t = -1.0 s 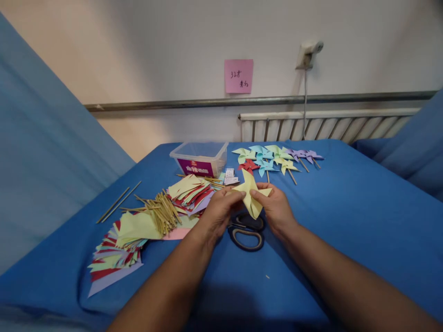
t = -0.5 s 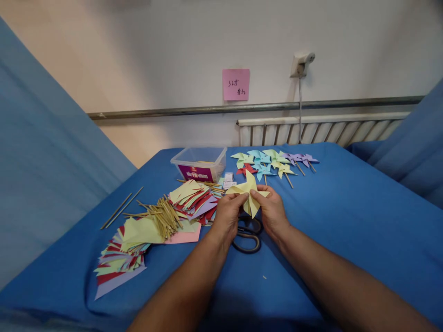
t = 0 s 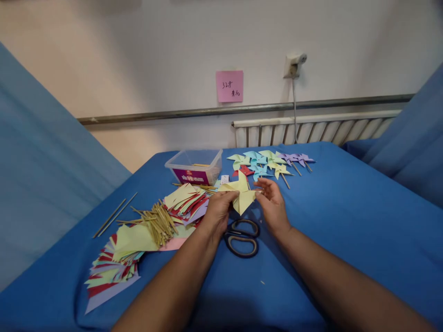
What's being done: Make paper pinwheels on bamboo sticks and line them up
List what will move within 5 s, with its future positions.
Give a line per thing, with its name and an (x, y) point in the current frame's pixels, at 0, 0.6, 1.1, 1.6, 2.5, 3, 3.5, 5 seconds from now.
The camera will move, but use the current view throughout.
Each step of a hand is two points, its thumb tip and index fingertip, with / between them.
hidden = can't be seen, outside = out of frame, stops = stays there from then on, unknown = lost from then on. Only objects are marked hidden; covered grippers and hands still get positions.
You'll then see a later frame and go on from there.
pale yellow paper pinwheel: (242, 193) (239, 195) (243, 195) (243, 195) (245, 196) (245, 196) (224, 184) (222, 183)
left hand: (242, 193)/(242, 193) (241, 198)/(240, 195) (246, 199)/(245, 197) (247, 200)/(245, 197) (248, 201)/(247, 199) (249, 201)/(247, 199) (225, 187)/(225, 183) (222, 186)/(221, 183)
right hand: (256, 192)/(258, 182) (244, 200)/(245, 203) (248, 198)/(251, 205) (249, 199)/(252, 205) (250, 201)/(253, 206) (251, 200)/(253, 206) (256, 189)/(257, 190) (239, 195)/(240, 197)

